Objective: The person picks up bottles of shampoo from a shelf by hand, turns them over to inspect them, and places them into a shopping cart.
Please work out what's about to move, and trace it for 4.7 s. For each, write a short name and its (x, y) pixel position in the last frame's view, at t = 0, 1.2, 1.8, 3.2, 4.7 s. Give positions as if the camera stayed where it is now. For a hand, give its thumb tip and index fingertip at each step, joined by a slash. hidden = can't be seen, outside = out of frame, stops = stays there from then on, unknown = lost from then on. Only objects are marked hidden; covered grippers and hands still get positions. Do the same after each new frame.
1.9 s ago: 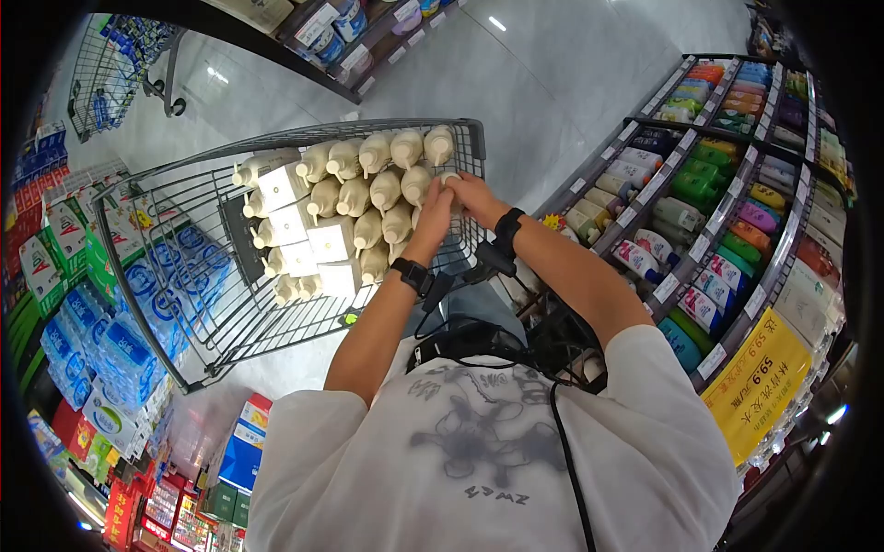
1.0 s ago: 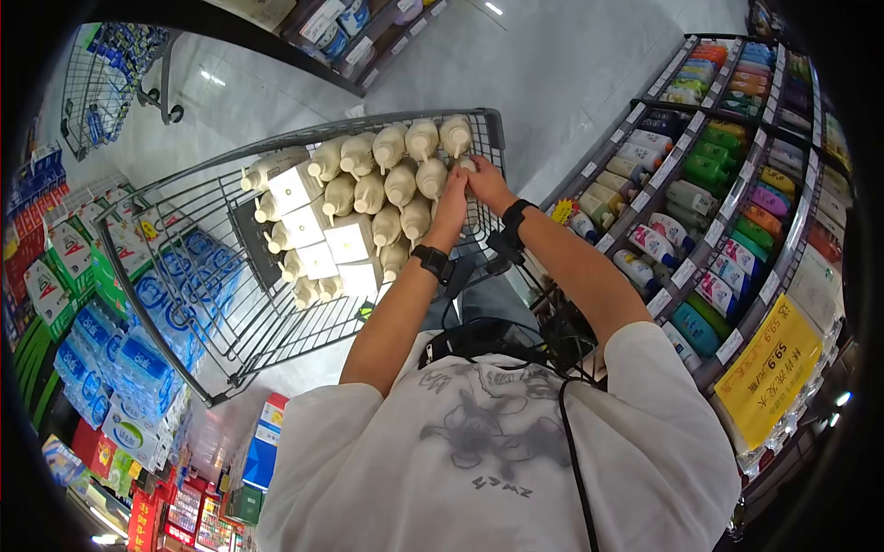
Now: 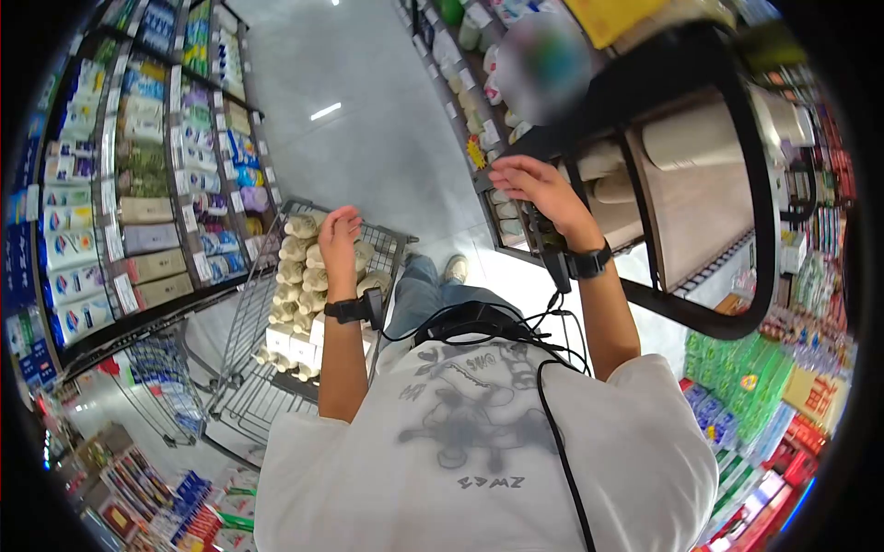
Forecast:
cream pump shampoo bottle: hidden (602, 176) (603, 195) (592, 222) (358, 263)
left hand: (342, 217)/(351, 208) (623, 178)/(622, 154) (616, 207)/(627, 191) (603, 240)/(623, 216) (343, 266)/(339, 261)
right hand: (510, 170)/(496, 167) (602, 184)/(615, 171) (598, 201)/(620, 187) (588, 257)/(614, 215) (355, 277)/(345, 257)

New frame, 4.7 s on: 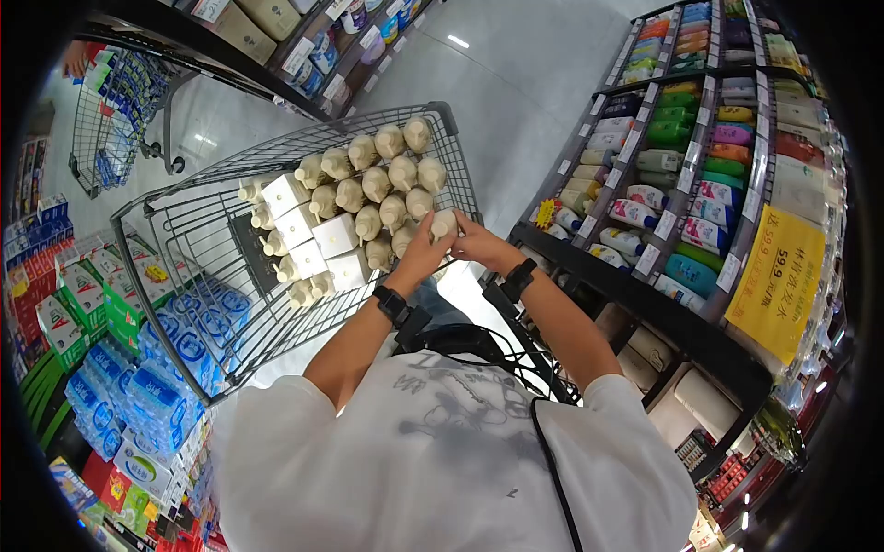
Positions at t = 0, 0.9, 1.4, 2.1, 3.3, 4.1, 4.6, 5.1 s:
cream pump shampoo bottle: hidden hidden hidden hidden (639, 369) (632, 381) (639, 392) (582, 349)
left hand: (455, 233)/(440, 214) (432, 239)/(435, 241) (435, 230)/(443, 217) (603, 341)/(605, 344) (635, 371)/(648, 362) (621, 379)/(648, 378) (627, 390)/(657, 394) (569, 373)/(596, 327)
right hand: (445, 245)/(443, 212) (432, 238)/(426, 224) (499, 229)/(490, 220) (609, 358)/(619, 346) (633, 374)/(634, 367) (623, 378)/(635, 377) (618, 392)/(649, 399) (567, 370)/(602, 334)

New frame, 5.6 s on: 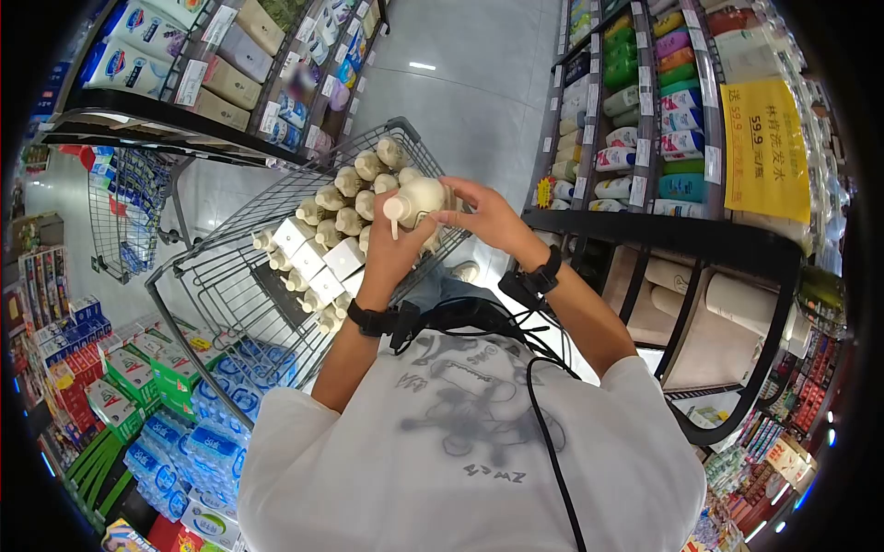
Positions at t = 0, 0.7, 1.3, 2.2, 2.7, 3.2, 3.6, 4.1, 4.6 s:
cream pump shampoo bottle: (421, 201) (441, 206) (431, 205) (437, 211) (431, 207) (433, 211) (440, 215) stops
left hand: (436, 216)/(406, 192) (438, 213)/(426, 200) (438, 212)/(424, 198) (427, 223)/(432, 217) (416, 211)/(404, 203) (411, 214)/(408, 204) (379, 218)/(385, 213) (433, 199)/(444, 194) (601, 332)/(603, 335)
right hand: (439, 218)/(441, 177) (435, 195)/(433, 190) (428, 201)/(432, 194) (440, 211)/(448, 202) (427, 221)/(446, 217) (434, 224)/(448, 216) (446, 209)/(447, 207) (549, 248)/(548, 233) (603, 383)/(603, 367)

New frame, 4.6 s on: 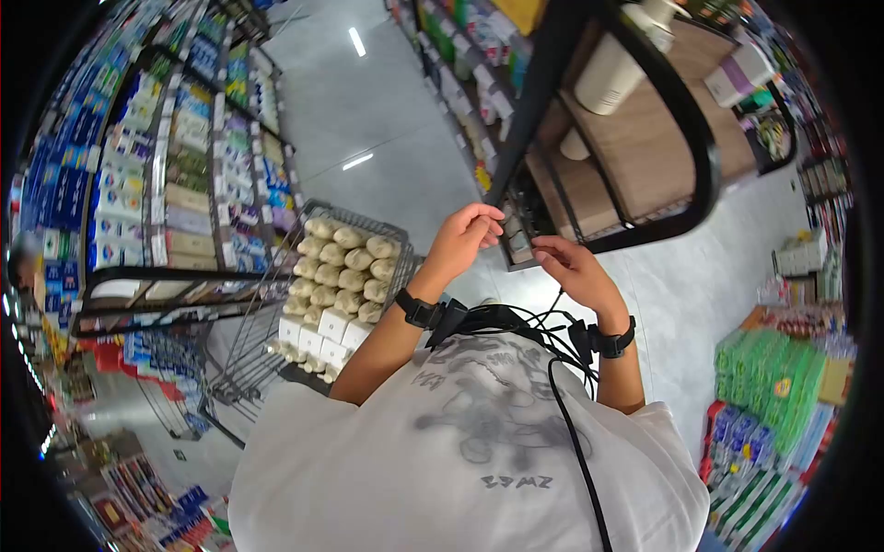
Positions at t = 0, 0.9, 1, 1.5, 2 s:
left hand: (487, 216)/(500, 218) (508, 256)/(519, 257) (506, 256)/(517, 257) (544, 253)/(553, 258) (589, 314)/(592, 304)
right hand: (540, 258)/(535, 246) (559, 277)/(554, 262) (553, 282)/(547, 266) (585, 336)/(573, 327) (652, 358)/(643, 357)

